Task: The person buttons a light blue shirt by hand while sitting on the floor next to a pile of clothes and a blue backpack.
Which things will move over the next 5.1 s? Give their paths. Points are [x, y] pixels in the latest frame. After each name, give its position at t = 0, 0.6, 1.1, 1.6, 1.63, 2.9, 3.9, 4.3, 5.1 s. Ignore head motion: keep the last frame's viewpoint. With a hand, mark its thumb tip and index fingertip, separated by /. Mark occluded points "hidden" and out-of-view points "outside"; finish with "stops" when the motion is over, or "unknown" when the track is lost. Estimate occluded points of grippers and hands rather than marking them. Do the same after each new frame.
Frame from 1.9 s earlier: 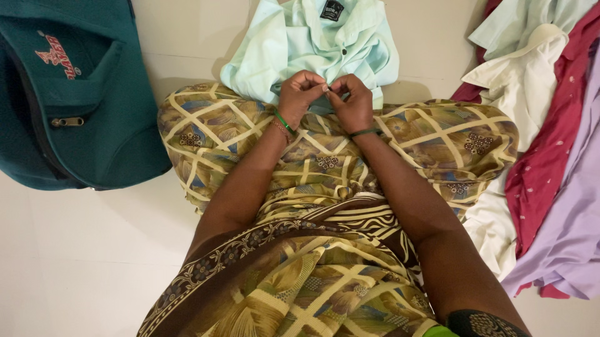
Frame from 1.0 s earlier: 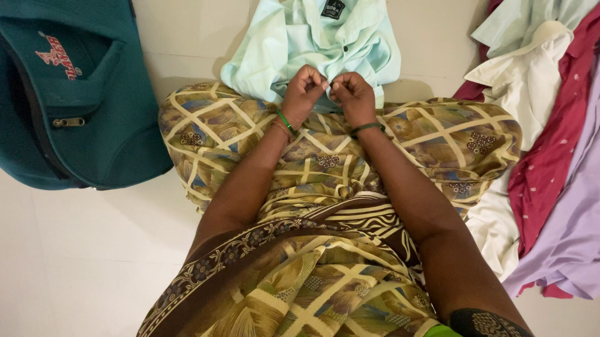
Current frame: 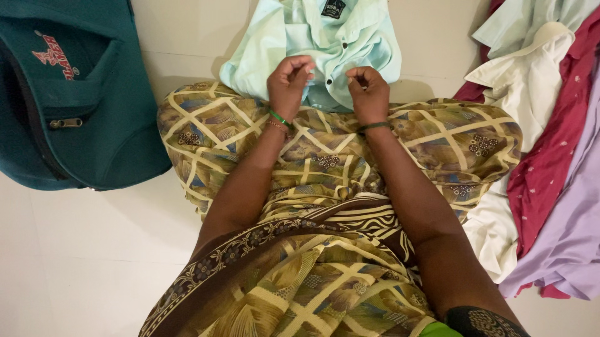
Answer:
light blue shirt with dark buttons: [317, 47] [311, 51] [312, 47] [311, 35] [311, 34] [317, 34] [317, 35] [319, 37] [317, 41]
left hand: [310, 68]/[310, 59] [299, 83]/[302, 69] [282, 79]/[288, 67] [288, 78]/[294, 64] [288, 78]/[293, 64] [303, 63]/[298, 56] [314, 67]/[312, 73] [320, 72]/[318, 77] [320, 79]/[315, 82]
right hand: [349, 80]/[350, 75] [335, 35]/[343, 23] outside/[358, 8] outside outside [360, 63]/[361, 64] [330, 77]/[336, 75] [328, 77]/[332, 76] [330, 77]/[329, 77]

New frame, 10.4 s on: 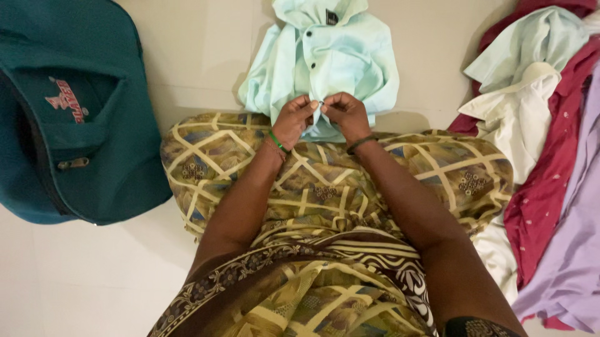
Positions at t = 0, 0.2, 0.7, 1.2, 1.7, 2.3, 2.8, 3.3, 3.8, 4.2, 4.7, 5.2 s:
left hand: [316, 100]/[316, 106] [317, 102]/[318, 107] [318, 102]/[317, 107] [318, 104]/[318, 108] [318, 104]/[318, 110] [321, 98]/[317, 105] [323, 101]/[322, 105] [318, 99]/[322, 101] [322, 101]/[318, 104] [317, 94]/[314, 99] [313, 78]/[312, 82] [312, 58]/[306, 62]
right hand: [323, 105]/[327, 104] [326, 107]/[329, 105] [326, 105]/[327, 104] [326, 102]/[327, 105] [325, 106]/[330, 102] [328, 98]/[329, 97] [331, 95]/[331, 99] [328, 98]/[328, 101] [329, 98]/[328, 99] [328, 95]/[326, 94] [330, 118]/[338, 101] [342, 106]/[345, 103]

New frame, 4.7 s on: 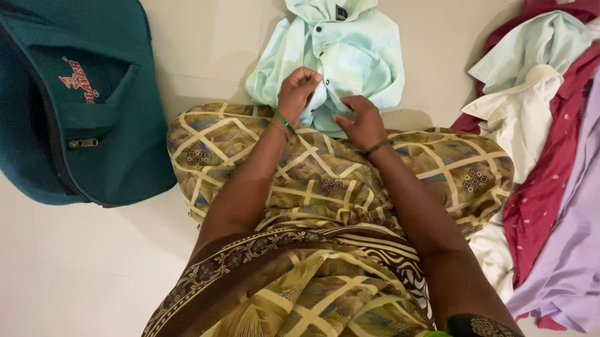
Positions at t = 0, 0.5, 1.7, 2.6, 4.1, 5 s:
light blue shirt with dark buttons: [328, 62] [330, 69] [327, 69] [329, 72] stops
left hand: [319, 78]/[319, 81] [319, 59]/[313, 62] [300, 109]/[304, 107] [326, 115]/[327, 110] stops
right hand: [335, 118]/[343, 102] [347, 108]/[349, 105] [338, 112]/[341, 109] [334, 114]/[336, 113] stops

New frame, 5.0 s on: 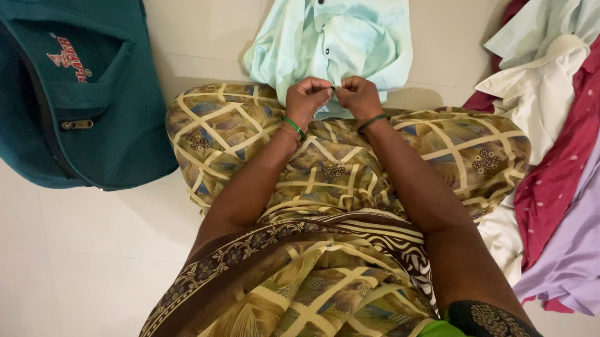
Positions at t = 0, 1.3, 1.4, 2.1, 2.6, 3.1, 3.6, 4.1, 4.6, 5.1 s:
left hand: [330, 90]/[329, 85] [329, 87]/[329, 83] [329, 87]/[329, 83] [329, 88]/[329, 83] [334, 88]/[329, 81] [328, 82]/[326, 81] [330, 84]/[319, 83] [328, 84]/[326, 73] [325, 79]/[322, 69] [315, 113]/[314, 104]
right hand: [337, 88]/[339, 89] [338, 85]/[339, 85] [339, 86]/[340, 85] [335, 89]/[337, 87] [333, 89]/[339, 87] [332, 88]/[338, 83] [338, 80]/[338, 81] [337, 81]/[336, 84] [359, 94]/[352, 85] [353, 104]/[349, 95]

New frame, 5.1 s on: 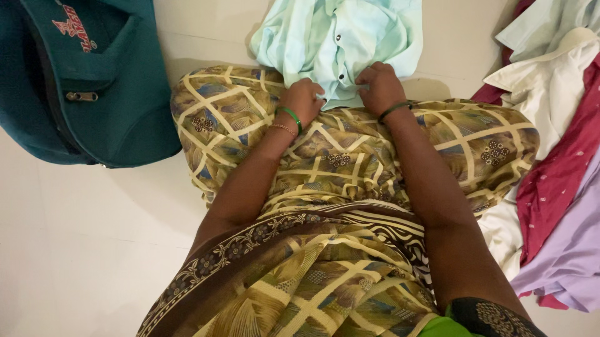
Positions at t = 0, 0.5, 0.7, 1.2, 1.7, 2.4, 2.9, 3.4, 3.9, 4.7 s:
light blue shirt with dark buttons: [338, 37] [338, 40] [338, 40] [341, 35] [343, 37] [344, 41] [341, 44] [340, 44] [342, 47] [343, 50]
left hand: [323, 102]/[323, 92] [324, 107]/[321, 103] [320, 106]/[320, 105] [326, 83]/[323, 82] [302, 72]/[305, 66] [300, 68]/[302, 63] [318, 99]/[320, 94] [342, 103]/[345, 98] stops
right hand: [363, 93]/[359, 84] [366, 76]/[368, 71] [366, 73]/[370, 70] [380, 63]/[382, 61] [389, 64]/[388, 55] [385, 83]/[385, 70] [381, 96]/[386, 91] [355, 92]/[359, 93] [349, 105]/[354, 102] [351, 100]/[356, 98]

